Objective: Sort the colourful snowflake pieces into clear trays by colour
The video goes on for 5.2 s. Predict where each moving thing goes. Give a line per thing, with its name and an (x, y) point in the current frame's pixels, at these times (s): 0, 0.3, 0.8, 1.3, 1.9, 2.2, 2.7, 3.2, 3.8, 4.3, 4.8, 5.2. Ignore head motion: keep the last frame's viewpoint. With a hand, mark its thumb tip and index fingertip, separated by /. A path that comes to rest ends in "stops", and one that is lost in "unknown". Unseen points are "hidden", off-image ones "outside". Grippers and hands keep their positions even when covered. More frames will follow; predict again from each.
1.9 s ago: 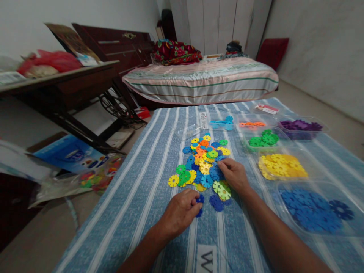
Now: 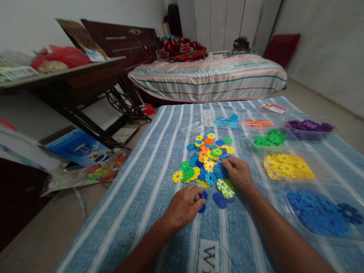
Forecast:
green snowflake piece: (185, 166) (185, 166) (185, 166) (185, 166) (185, 166) (185, 166) (185, 166) (185, 166) (185, 166) (185, 166) (182, 160) (233, 131)
green snowflake piece: (185, 177) (185, 177) (185, 177) (185, 177) (186, 177) (186, 177) (187, 178) (202, 161) hidden hidden hidden hidden
left hand: (202, 201)/(204, 199) (203, 200)/(204, 198) (203, 200)/(203, 198) (202, 200)/(204, 198) (189, 182)/(190, 181) (188, 181)/(189, 175) (187, 183)/(191, 179) (200, 161)/(199, 167) (205, 143)/(204, 145) (179, 165)/(175, 168) (185, 160)/(177, 161) (229, 129)/(225, 130)

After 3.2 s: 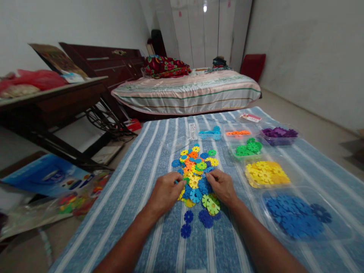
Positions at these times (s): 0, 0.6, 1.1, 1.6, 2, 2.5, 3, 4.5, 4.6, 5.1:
green snowflake piece: (170, 186) (170, 186) (170, 186) (167, 181) (214, 147) hidden hidden hidden hidden hidden
light blue snowflake piece: (196, 196) (196, 196) (196, 196) (196, 196) (196, 196) (196, 196) (196, 196) (197, 195) (198, 198) (209, 218)
left hand: (185, 180)/(185, 187) (188, 161)/(188, 163) (164, 186)/(161, 190) (170, 180)/(162, 182) (209, 145)/(206, 146) (181, 171)/(179, 173) (174, 203)/(175, 196) (193, 201)/(197, 187) (194, 208)/(198, 192) (201, 234)/(208, 219)

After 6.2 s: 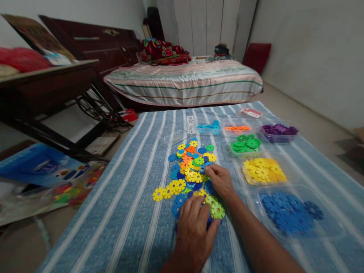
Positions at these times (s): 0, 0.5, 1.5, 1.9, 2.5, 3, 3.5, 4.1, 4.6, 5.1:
lime snowflake piece: (217, 211) (217, 207) (182, 150) (180, 135) stops
lime snowflake piece: hidden hidden hidden hidden hidden (187, 192) (185, 192) (177, 160) (178, 134) (178, 134)
yellow snowflake piece: (159, 195) (159, 195) (159, 195) (159, 195) (159, 195) (159, 195) (159, 195) (159, 195) (159, 195) (168, 191)
left hand: (214, 217)/(213, 208) (212, 213)/(214, 204) (180, 149)/(176, 148) (185, 160)/(184, 162) (187, 195)/(190, 195) (182, 200)/(186, 193) (182, 198)/(185, 194) (174, 156)/(170, 156) (179, 165)/(177, 167) (172, 185)/(170, 177)

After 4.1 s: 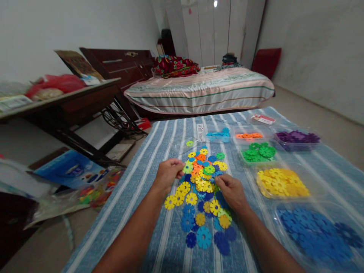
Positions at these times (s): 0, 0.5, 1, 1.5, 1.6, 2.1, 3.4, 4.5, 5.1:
lime snowflake piece: (188, 168) (188, 142) stops
yellow snowflake piece: (170, 202) (170, 202) (180, 198) (179, 195) (178, 196) (174, 199) (171, 206) (233, 177) hidden
left hand: (186, 163)/(182, 164) (190, 172)/(188, 174) (183, 193)/(182, 183) (182, 193)/(182, 185) (182, 195)/(182, 187) (176, 203)/(175, 199) (174, 197)/(171, 198) (228, 175)/(224, 173) (181, 183)/(178, 185)

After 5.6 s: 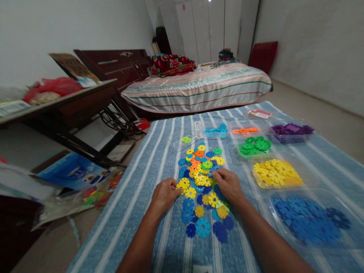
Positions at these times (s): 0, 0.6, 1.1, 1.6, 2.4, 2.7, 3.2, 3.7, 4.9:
yellow snowflake piece: (181, 187) (194, 183) hidden hidden hidden hidden hidden hidden hidden
yellow snowflake piece: (191, 193) (191, 193) (191, 193) (191, 193) (191, 193) (191, 193) (192, 193) (193, 193) (228, 167)
left hand: (181, 190)/(177, 191) (198, 180)/(190, 183) (216, 170)/(214, 170) (181, 186)/(178, 185) (183, 186)/(181, 187) (191, 178)/(185, 178) (232, 161)/(228, 159) (190, 188)/(189, 191) (224, 169)/(219, 168)

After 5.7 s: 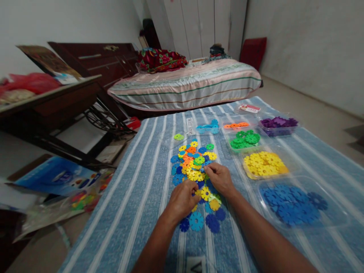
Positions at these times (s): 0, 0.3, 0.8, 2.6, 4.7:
small dark yellow snowflake piece: (197, 193) (194, 193) (237, 160) hidden hidden
small dark yellow snowflake piece: (214, 205) (214, 205) (214, 205) (214, 205) (240, 175)
left hand: (197, 197)/(198, 195) (195, 192)/(191, 195) (224, 166)/(222, 164) (220, 174)/(218, 176) (221, 179)/(220, 182)

